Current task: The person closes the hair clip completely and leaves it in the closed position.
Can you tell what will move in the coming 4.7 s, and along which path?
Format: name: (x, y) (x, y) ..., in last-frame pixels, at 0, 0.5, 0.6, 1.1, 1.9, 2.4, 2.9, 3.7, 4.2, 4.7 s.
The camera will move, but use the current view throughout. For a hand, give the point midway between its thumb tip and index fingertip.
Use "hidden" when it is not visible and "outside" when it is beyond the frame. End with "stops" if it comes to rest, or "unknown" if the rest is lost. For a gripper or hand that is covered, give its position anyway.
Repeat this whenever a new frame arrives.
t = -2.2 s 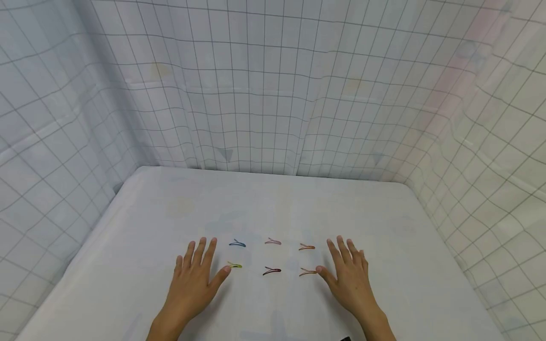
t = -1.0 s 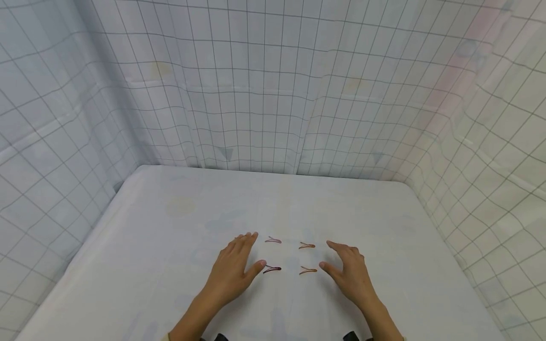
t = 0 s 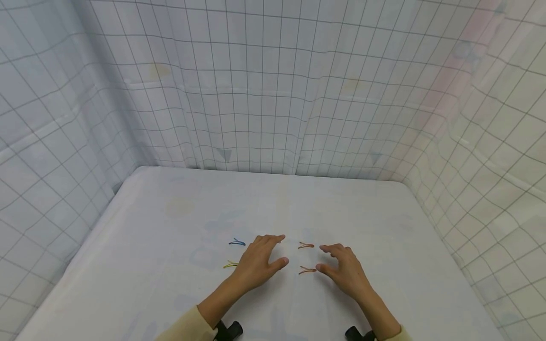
orange snap hair clip: (307, 270) (307, 270) (307, 270) (307, 270) (308, 271) (308, 272) (308, 271) (307, 256) (305, 253) (302, 253)
left hand: (278, 248) (283, 254) (284, 255) (286, 260) (287, 265) (288, 265) (288, 265) (287, 253) stops
right hand: (309, 257) (307, 263) (305, 265) (304, 268) (302, 272) (302, 272) (303, 270) (302, 257) (300, 254) (298, 254)

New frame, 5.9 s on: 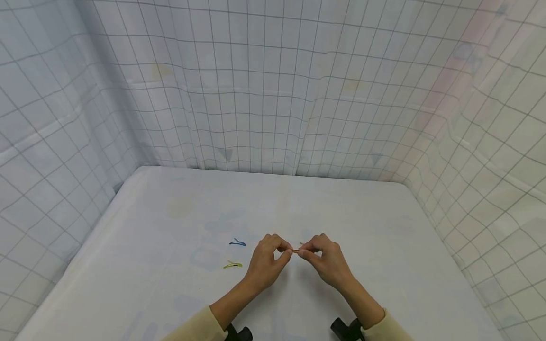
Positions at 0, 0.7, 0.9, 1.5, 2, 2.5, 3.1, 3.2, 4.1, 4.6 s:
orange snap hair clip: (296, 251) (296, 251) (295, 252) (297, 251) (299, 251) (300, 252) (303, 262) (304, 264) (305, 270) (305, 270)
right hand: (289, 253) (290, 255) (290, 254) (292, 252) (293, 254) (295, 255) (299, 263) (300, 265) (300, 270) (301, 264)

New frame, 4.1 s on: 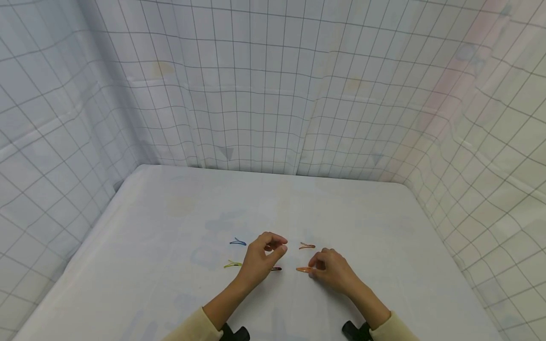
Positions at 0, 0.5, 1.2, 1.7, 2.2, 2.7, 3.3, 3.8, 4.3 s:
orange snap hair clip: (307, 246) (307, 246) (307, 246) (307, 246) (308, 246) (308, 246) (309, 241) (304, 238) (298, 239)
right hand: (301, 270) (301, 264) (304, 244) (302, 244) (302, 247) (303, 247) (304, 243) (299, 241) (294, 242)

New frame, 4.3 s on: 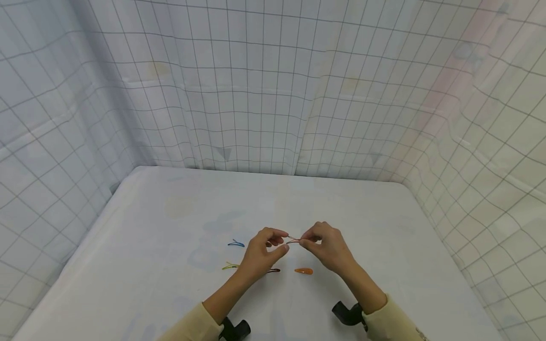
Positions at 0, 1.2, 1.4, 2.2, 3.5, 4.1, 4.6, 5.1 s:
orange snap hair clip: (296, 240) (288, 240) (285, 238) (284, 240) (286, 239) (288, 240) (298, 241) (304, 247)
left hand: (279, 241) (275, 238) (274, 238) (271, 241) (271, 240) (273, 240) (269, 236) (268, 237)
right hand: (292, 243) (281, 243) (278, 242) (277, 243) (283, 240) (283, 242) (293, 244) (297, 248)

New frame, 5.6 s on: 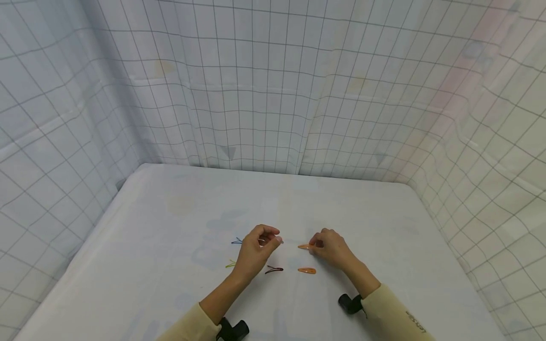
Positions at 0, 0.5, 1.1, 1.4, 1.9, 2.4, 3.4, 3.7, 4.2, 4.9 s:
dark red snap hair clip: (275, 269) (275, 269) (275, 269) (275, 269) (275, 269) (274, 270) (276, 268) (277, 257) (276, 251) (274, 249)
left hand: (271, 237) (270, 236) (261, 245) (257, 249) (254, 253) (254, 252) (255, 251) (257, 250) stops
right hand: (300, 249) (300, 248) (285, 256) (274, 263) (269, 269) (270, 270) (272, 268) (274, 258) (273, 252) (270, 250)

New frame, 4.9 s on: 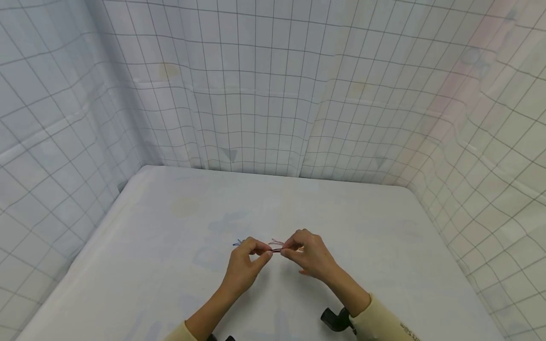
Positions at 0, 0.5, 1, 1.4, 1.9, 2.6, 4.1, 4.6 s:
dark red snap hair clip: (277, 250) (274, 250) (272, 249) (272, 249) (273, 252) (275, 249) (273, 256) (275, 262)
left hand: (263, 251) (260, 250) (261, 251) (262, 251) (263, 253) (261, 251) (254, 240) (251, 240)
right hand: (273, 251) (265, 253) (265, 251) (266, 252) (267, 255) (269, 250) (269, 259) (270, 265)

